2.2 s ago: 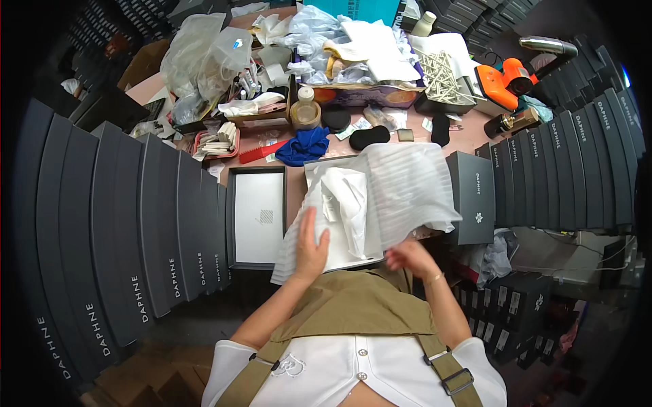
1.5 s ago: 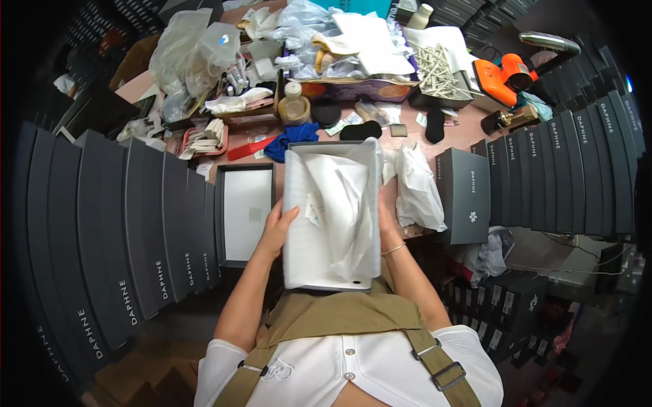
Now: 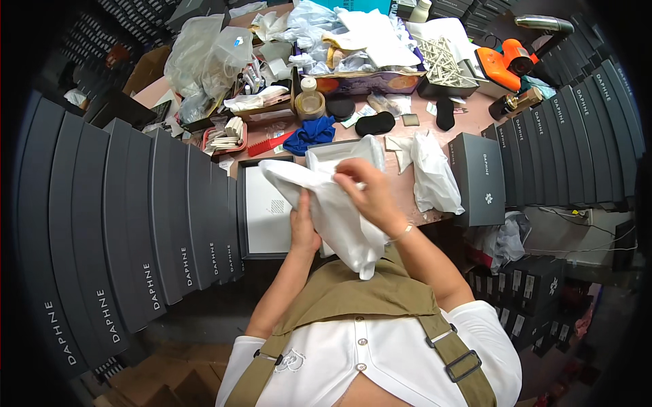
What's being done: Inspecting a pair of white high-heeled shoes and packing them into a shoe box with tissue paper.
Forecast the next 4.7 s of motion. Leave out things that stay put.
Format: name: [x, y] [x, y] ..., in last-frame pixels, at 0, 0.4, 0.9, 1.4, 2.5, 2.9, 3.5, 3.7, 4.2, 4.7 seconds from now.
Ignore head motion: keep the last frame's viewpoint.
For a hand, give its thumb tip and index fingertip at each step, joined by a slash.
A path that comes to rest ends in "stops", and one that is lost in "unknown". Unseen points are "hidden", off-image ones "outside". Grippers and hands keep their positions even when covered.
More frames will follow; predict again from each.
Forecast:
white high-heeled shoe: hidden hidden hidden hidden [402, 155] [398, 185] [351, 196] [349, 192] [361, 226] [329, 227]
white fabric dust bag: [331, 212] [321, 202] [314, 198] [316, 207] [316, 157] [342, 174] stops
white shoe support stick: hidden hidden hidden hidden [401, 159] [392, 193] [358, 214] hidden hidden hidden
crumpled tissue paper wad: hidden hidden hidden hidden hidden hidden hidden [361, 154] [347, 180] [329, 215]
left hand: [301, 189]/[314, 182] [303, 188]/[308, 181] [293, 188]/[295, 180] [278, 190]/[290, 179] [256, 168]/[262, 163] [346, 187]/[343, 161] [341, 194]/[325, 179] [331, 185]/[347, 185] [340, 210]/[354, 208] [309, 221]/[325, 215]
right hand: [337, 177]/[340, 172] [359, 215]/[354, 200] [357, 231]/[359, 230] [348, 248]/[339, 239] [416, 180]/[416, 176] [423, 202]/[431, 172] [370, 223]/[374, 224] [442, 103]/[445, 101] [352, 202]/[354, 197] [348, 224]/[352, 221]

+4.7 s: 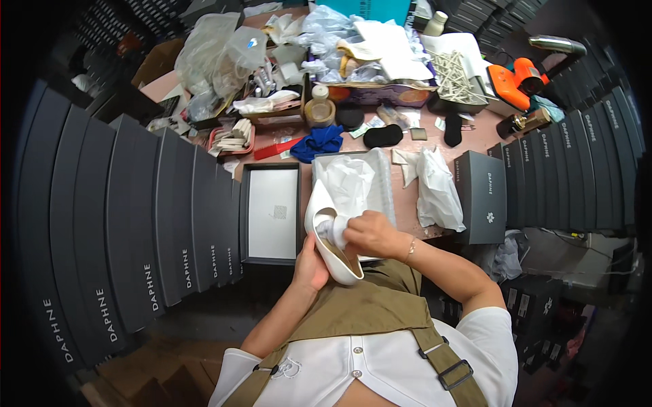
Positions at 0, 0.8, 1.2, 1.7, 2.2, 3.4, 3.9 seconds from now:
white high-heeled shoe: [331, 237] [338, 245] [333, 243] [330, 249] [328, 265] [345, 270] [341, 266]
crumpled tissue paper wad: [335, 230] [352, 199] stops
left hand: [311, 230]/[327, 225] [315, 236]/[327, 229] [312, 243]/[322, 236] [312, 245]/[319, 237] [296, 211]/[305, 215] [327, 210]/[341, 210] [317, 207]/[333, 208]
right hand: [350, 236]/[354, 233] [332, 233]/[333, 229] [353, 239]/[353, 237] [307, 243]/[317, 236] [299, 252]/[304, 246] [336, 247]/[339, 237] [351, 272]/[334, 254]

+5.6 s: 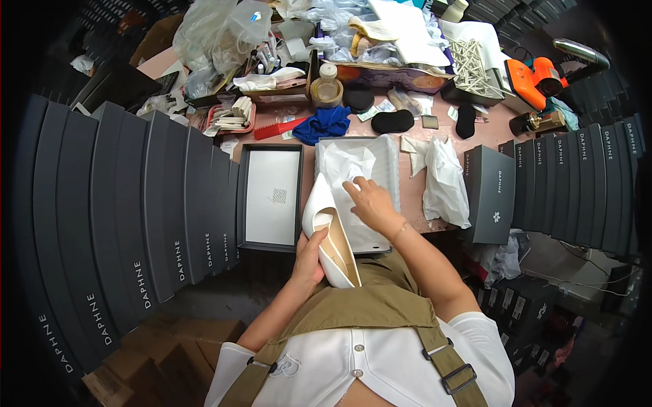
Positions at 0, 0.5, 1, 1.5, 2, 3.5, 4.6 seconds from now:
white high-heeled shoe: [331, 234] [343, 246] [334, 235] [341, 239] [343, 224] [317, 211] [341, 212]
crumpled tissue paper wad: [354, 186] [355, 181] [356, 177] [337, 216] [341, 198] hidden hidden
left hand: [323, 227]/[323, 220] [335, 238]/[326, 215] [322, 227]/[324, 222] [330, 223]/[328, 214] [340, 220]/[334, 198] [312, 212]/[334, 204] [297, 187]/[305, 177]
right hand: [352, 201]/[350, 190] [334, 209]/[323, 191] [352, 183]/[357, 169] [341, 226]/[344, 211] [353, 196]/[351, 155] [342, 264]/[338, 247] [398, 222]/[368, 205]

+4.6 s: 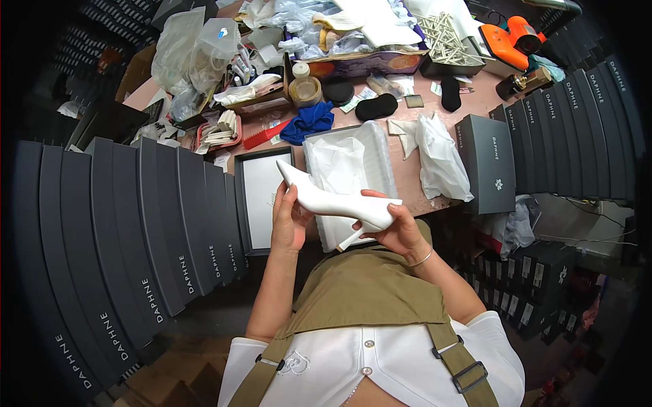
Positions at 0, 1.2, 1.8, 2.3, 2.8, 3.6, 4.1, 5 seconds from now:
white high-heeled shoe: [336, 203] [356, 207] [374, 220] [388, 233] [378, 282] [385, 223] [350, 213] [374, 218]
left hand: [289, 185]/[297, 176] [290, 186]/[311, 185] [361, 245]/[352, 212] [342, 229]/[352, 211] [322, 244]/[344, 237] [363, 220]/[393, 213] [354, 235]/[348, 213] [352, 233]/[364, 206]
right hand: [394, 204]/[363, 193] [405, 192]/[373, 195] [428, 183]/[384, 189] [407, 211]/[411, 162] [395, 283]/[424, 213] [412, 174]/[368, 151] [383, 237]/[385, 226] [388, 245]/[387, 192]

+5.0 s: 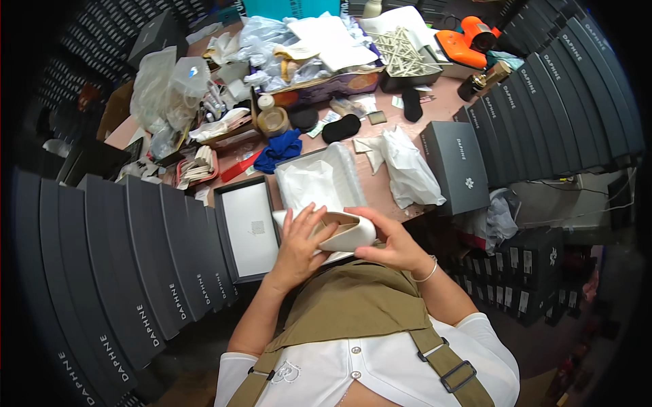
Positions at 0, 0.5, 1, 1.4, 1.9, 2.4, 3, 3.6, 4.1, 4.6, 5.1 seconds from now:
white high-heeled shoe: [334, 231] [316, 190] stops
white high-heeled shoe: hidden hidden hidden hidden hidden [305, 183] [358, 225] [340, 215] [322, 208] [319, 196] [328, 244]
white fabric dust bag: [410, 169] [404, 167] [313, 231] [286, 223] [290, 191] [289, 249] [307, 239] [246, 221] stops
crumpled tissue paper wad: hidden hidden hidden hidden hidden hidden hidden hidden hidden [315, 175] [315, 215]
left hand: [327, 251]/[334, 224] [290, 220]/[287, 206] [285, 213]/[288, 199] [223, 223]/[242, 208] [285, 225]/[292, 208] [263, 229]/[286, 217] [251, 226]/[261, 222] [285, 231]/[274, 207] [290, 194]/[323, 189] [286, 175]/[329, 176] [294, 225]/[326, 219]
right hand: [358, 256]/[352, 207] [412, 185]/[418, 165] [357, 245]/[330, 224] [331, 250]/[325, 215] [325, 248]/[317, 220] [324, 262]/[305, 243] [362, 230]/[358, 208] [372, 217]/[368, 185] [331, 227]/[336, 227] [398, 71]/[396, 53] [314, 220]/[316, 216]

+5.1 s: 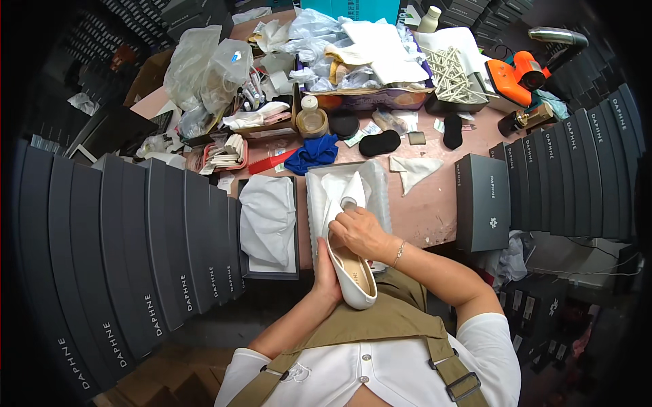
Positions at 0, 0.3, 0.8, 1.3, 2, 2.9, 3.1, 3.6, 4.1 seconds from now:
white high-heeled shoe: [347, 259] [334, 263] [335, 258] [338, 263] [341, 266] [352, 279] [346, 272] [348, 280] [355, 283]
crumpled tissue paper wad: [341, 231] [336, 255] [351, 239] [363, 226] [363, 226] hidden hidden hidden hidden
left hand: [317, 236]/[350, 234] [303, 241]/[333, 235] [304, 232]/[333, 229] [309, 238]/[338, 234] [310, 238]/[331, 232] [327, 215]/[340, 216] [319, 216]/[331, 216] [315, 216]/[328, 211] [323, 218]/[338, 216]
right hand: [339, 234]/[341, 231] [349, 261]/[353, 257] [337, 253]/[332, 239] [338, 250]/[339, 248] [317, 241]/[321, 244] [335, 252]/[337, 246] [329, 242]/[333, 238] [323, 244]/[316, 226] [339, 257]/[336, 245]

